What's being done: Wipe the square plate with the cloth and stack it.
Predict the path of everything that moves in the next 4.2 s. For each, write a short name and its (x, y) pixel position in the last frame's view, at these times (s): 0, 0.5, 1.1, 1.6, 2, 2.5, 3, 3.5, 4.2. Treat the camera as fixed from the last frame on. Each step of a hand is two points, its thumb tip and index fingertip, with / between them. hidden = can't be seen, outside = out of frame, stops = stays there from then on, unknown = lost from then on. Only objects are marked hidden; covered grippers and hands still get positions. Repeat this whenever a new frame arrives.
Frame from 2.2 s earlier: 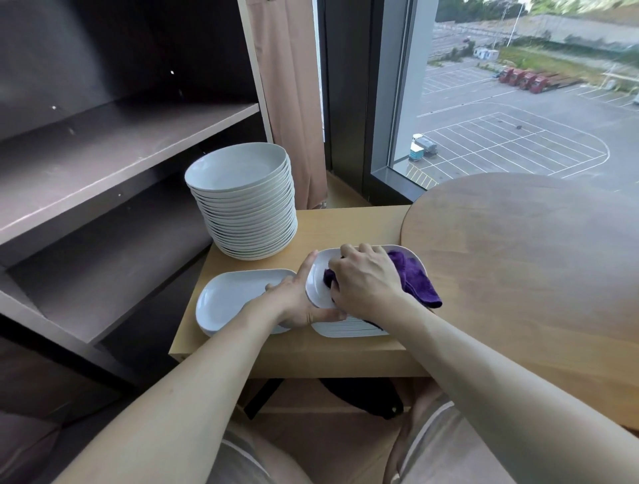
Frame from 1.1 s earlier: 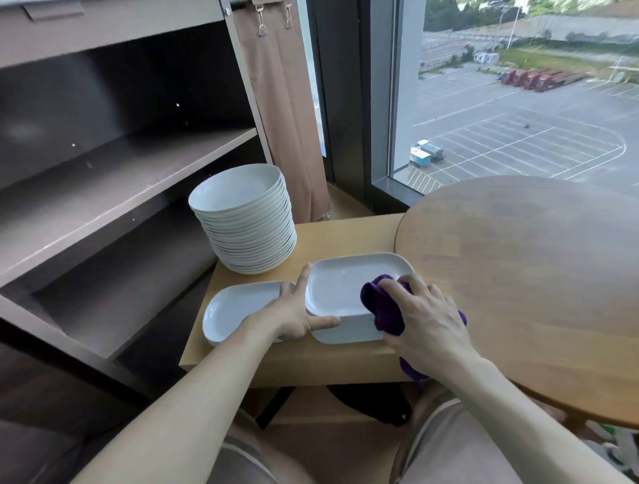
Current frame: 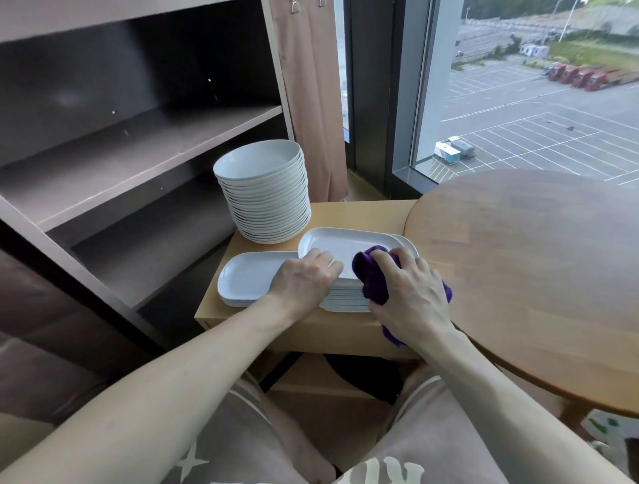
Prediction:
purple cloth: (374, 277) (369, 289) (369, 289) (368, 289) (365, 289) (398, 273) (418, 258) (378, 262) (385, 295)
white rounded rectangular plate: (351, 253) (277, 236) (258, 272) stops
left hand: (304, 290)/(316, 288) (244, 270)/(242, 268) (231, 295)/(227, 298) (244, 307)/(239, 299) (338, 301)/(321, 244) (346, 288)/(315, 239) (346, 286)/(318, 238) (346, 287)/(322, 235) (343, 292)/(319, 237)
right hand: (372, 297)/(377, 259) (366, 306)/(369, 270) (367, 309)/(370, 267) (367, 308)/(369, 267) (363, 305)/(365, 266) (385, 275)/(396, 254) (355, 246)/(368, 239) (315, 261)/(312, 257) (344, 268)/(353, 275)

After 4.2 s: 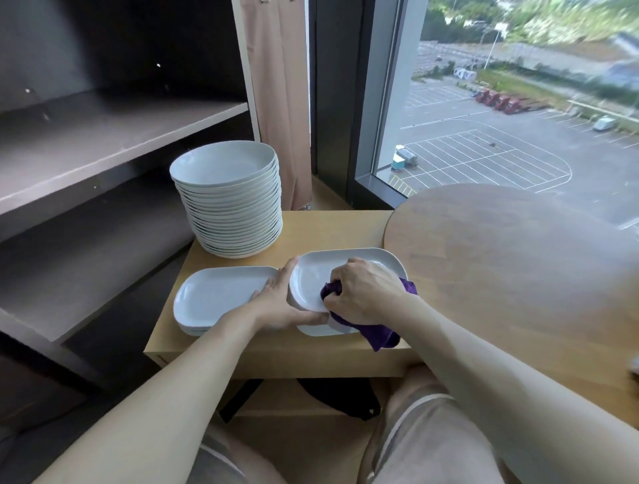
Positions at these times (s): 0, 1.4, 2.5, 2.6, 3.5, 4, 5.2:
purple cloth: (377, 319) (393, 270) (410, 279) (413, 270) (371, 283) (424, 283) (393, 277)
right hand: (331, 290)/(342, 297) (323, 257)/(332, 254) (367, 257)/(371, 254) (358, 253)/(364, 251) (296, 288)/(307, 291) (370, 261)/(375, 258) (332, 280)/(341, 275)

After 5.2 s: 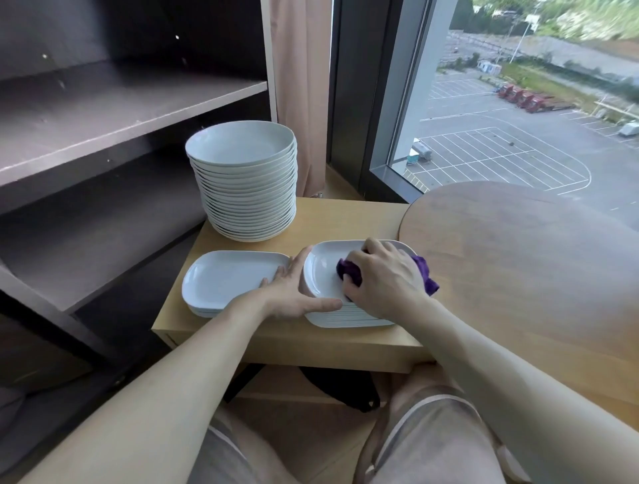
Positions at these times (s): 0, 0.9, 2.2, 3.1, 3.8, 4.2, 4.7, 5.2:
purple cloth: (409, 273) (403, 276) (389, 291) (384, 290) (389, 287) (377, 297) stops
white rounded rectangular plate: (361, 270) (361, 270) (361, 270) (364, 270) (327, 252) (252, 260) (237, 279) (238, 278)
left hand: (342, 305)/(310, 244) (343, 305)/(310, 244) (337, 298)/(335, 292) (328, 297)/(333, 297) (266, 273)/(284, 274) (214, 288)/(212, 286) (203, 306)/(207, 306) (262, 302)/(250, 272)
right hand: (346, 271)/(354, 266) (342, 284)/(340, 267) (383, 310)/(392, 265) (375, 308)/(389, 262) (377, 309)/(393, 259) (369, 319)/(381, 270) stops

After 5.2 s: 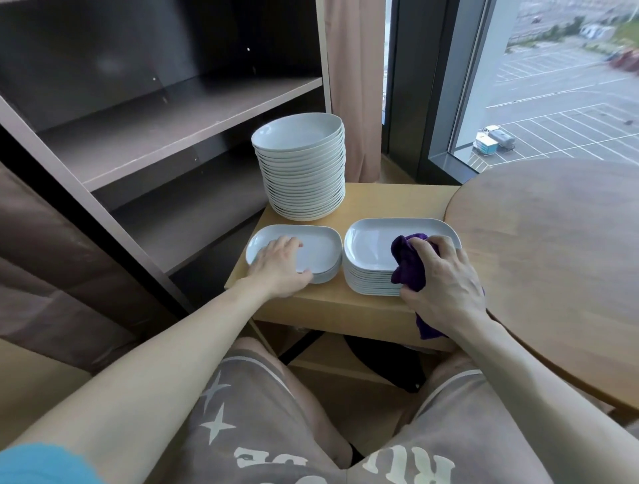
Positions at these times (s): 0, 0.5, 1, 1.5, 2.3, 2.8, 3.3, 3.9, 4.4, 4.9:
purple cloth: (410, 267) (410, 267) (409, 271) (427, 255) (417, 251) (433, 251) (458, 259) (420, 258) (458, 260) (461, 255)
left hand: (310, 268)/(301, 243) (370, 261)/(347, 226) (368, 265)/(354, 227) (369, 264)/(349, 223) (371, 263)/(348, 226) (373, 265)/(352, 220) (371, 267)/(351, 222) (364, 269)/(351, 220) (373, 270)/(350, 223) (373, 270)/(351, 224)
right hand: (404, 288)/(413, 241) (404, 284)/(411, 245) (400, 286)/(405, 252) (409, 248)/(427, 226) (351, 234)/(349, 229) (366, 255)/(364, 252) (410, 231)/(416, 230) (346, 241)/(355, 240) (398, 244)/(409, 245) (407, 223)/(418, 224)

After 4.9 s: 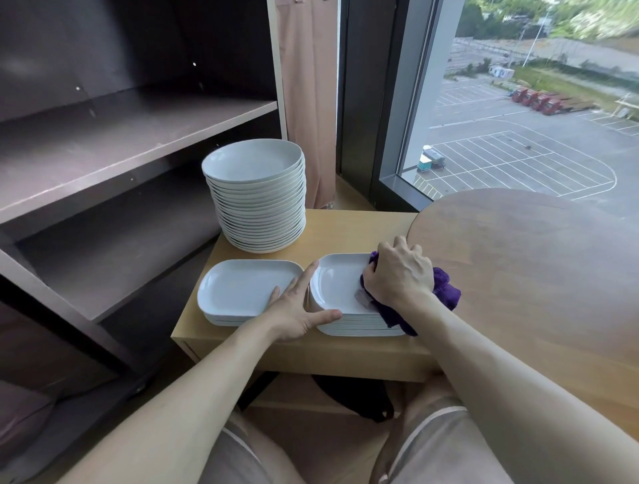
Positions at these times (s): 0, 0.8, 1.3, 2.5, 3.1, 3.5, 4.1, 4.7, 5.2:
purple cloth: (427, 290) (408, 295) (438, 291) (408, 294) (429, 284) (391, 287) (420, 279) (430, 293) (391, 306)
right hand: (374, 259)/(384, 259) (339, 284)/(345, 278) (386, 282)/(397, 262) (339, 287)/(344, 286) (374, 261)/(383, 261) (323, 267)/(330, 265) (372, 285)/(379, 278) (358, 283)/(382, 278) (381, 325)/(394, 276)

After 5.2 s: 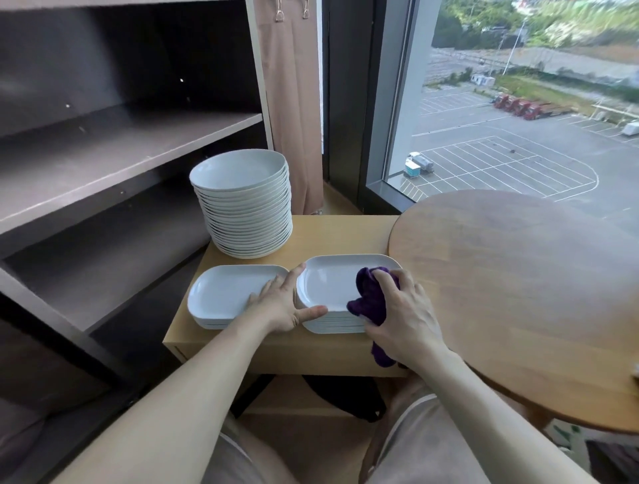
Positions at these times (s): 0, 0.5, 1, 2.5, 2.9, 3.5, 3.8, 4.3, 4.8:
purple cloth: (372, 301) (375, 303) (381, 296) (380, 297) (379, 283) (403, 285) (367, 289) (377, 292) (386, 294)
white rounded rectangular plate: (351, 282) (351, 283) (350, 278) (238, 290) stops
left hand: (330, 310)/(304, 262) (328, 301)/(324, 306) (296, 317)/(313, 315) (298, 334)/(298, 280) (326, 309)/(306, 258) (325, 312)/(300, 260) (311, 313)/(297, 257) (324, 323)/(302, 261) (325, 317)/(303, 262)
right hand: (364, 321)/(374, 273) (370, 321)/(377, 275) (372, 314)/(383, 267) (369, 297)/(379, 266) (354, 274)/(374, 257) (343, 271)/(351, 259) (298, 281)/(298, 274) (312, 298)/(310, 288) (355, 277)/(369, 264)

